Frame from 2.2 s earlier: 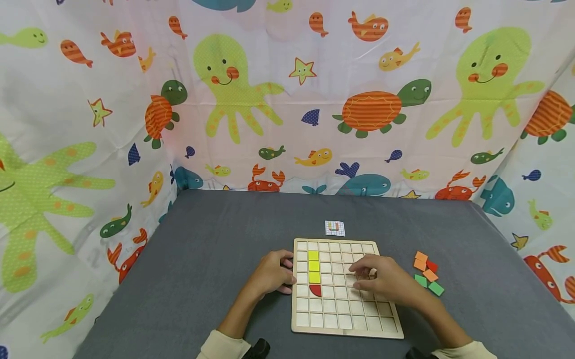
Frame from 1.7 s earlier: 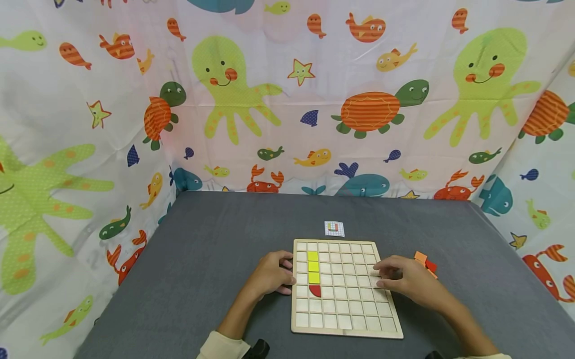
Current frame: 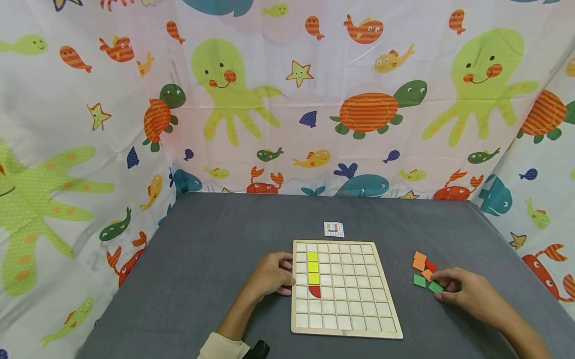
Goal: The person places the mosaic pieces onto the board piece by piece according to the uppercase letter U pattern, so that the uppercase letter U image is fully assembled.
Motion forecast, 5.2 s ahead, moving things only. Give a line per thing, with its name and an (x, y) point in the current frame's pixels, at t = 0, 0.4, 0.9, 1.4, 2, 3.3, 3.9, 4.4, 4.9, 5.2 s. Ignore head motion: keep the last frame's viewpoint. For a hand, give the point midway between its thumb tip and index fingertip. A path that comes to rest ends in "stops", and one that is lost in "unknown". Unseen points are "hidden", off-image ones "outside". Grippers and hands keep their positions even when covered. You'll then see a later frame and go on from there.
green square tile: (435, 287) (435, 288) (417, 284) (392, 282) (363, 282) (327, 290) stops
right hand: (431, 284) (432, 285) (416, 283) (389, 281) (361, 281) (328, 288) (327, 288) (341, 285) (371, 280) (390, 278)

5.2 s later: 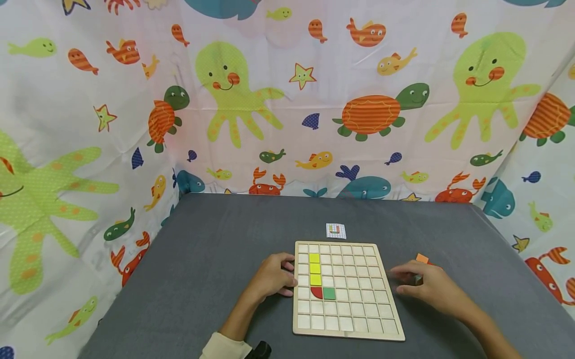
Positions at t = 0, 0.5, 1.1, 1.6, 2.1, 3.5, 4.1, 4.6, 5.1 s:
green square tile: (419, 281) (419, 281) (422, 287) (423, 288) (408, 286) (348, 288) (343, 293) stops
right hand: (392, 280) (411, 281) (419, 284) (421, 287) (406, 285) (348, 287) (341, 291) (341, 289) (359, 283)

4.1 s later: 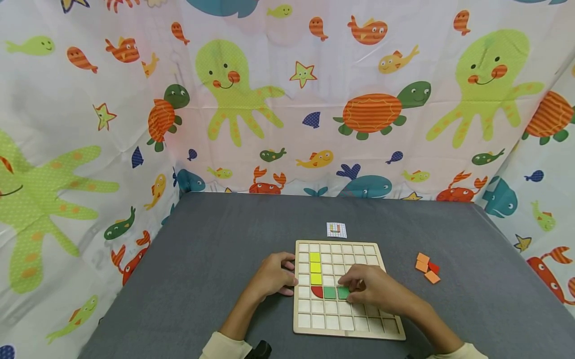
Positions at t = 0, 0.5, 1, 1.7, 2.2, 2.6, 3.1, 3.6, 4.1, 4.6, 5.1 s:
red quarter-circle tile: (434, 267) (434, 267) (434, 267) (434, 267) (434, 267) (434, 267) (436, 271) (440, 275) (438, 276) (439, 279) (440, 281)
right hand: (342, 290) (342, 289) (360, 283) (400, 272) (422, 265) (427, 265) (435, 266) (434, 270) (434, 272) (434, 275) (433, 279)

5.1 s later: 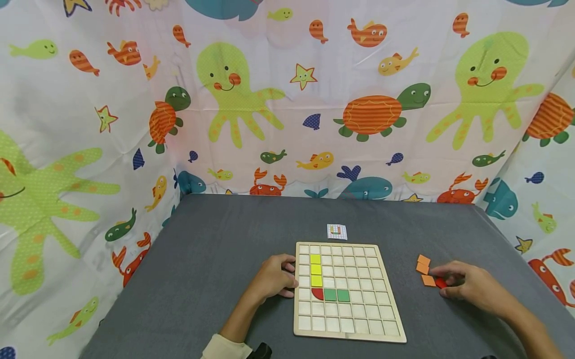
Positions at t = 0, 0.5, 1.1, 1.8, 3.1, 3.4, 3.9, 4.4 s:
red quarter-circle tile: (440, 283) (438, 284) (410, 283) (374, 287) (356, 295) stops
right hand: (434, 281) (432, 282) (404, 279) (371, 285) (353, 290) (352, 289) (364, 285) (381, 279)

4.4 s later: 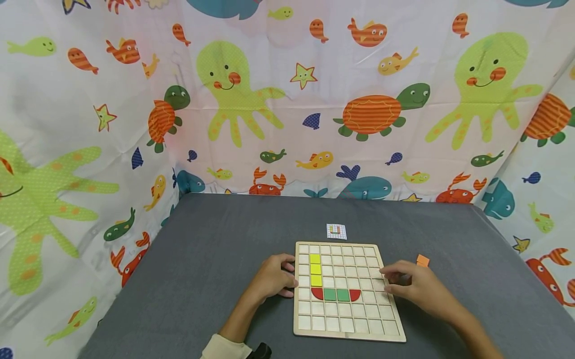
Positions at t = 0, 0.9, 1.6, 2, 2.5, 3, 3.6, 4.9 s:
orange square tile: (423, 278) (423, 278) (423, 278) (425, 282) (424, 280) (410, 277) (387, 278) (357, 282)
right hand: (381, 279) (409, 273) (421, 276) (424, 279) (423, 279) (408, 277) (385, 277) (357, 280)

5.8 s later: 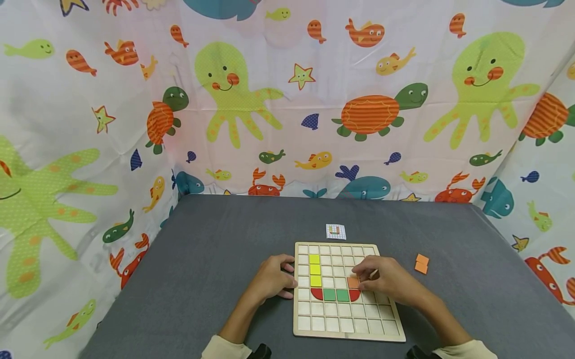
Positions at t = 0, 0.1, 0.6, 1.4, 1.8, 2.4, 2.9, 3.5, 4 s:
orange square tile: (420, 267) (420, 267) (420, 267) (420, 267) (420, 267) (420, 267) (421, 267) (417, 268) (406, 265)
right hand: (355, 279) (357, 278) (367, 272) (388, 262) (403, 261) (417, 264) (421, 265) (418, 267) (406, 264)

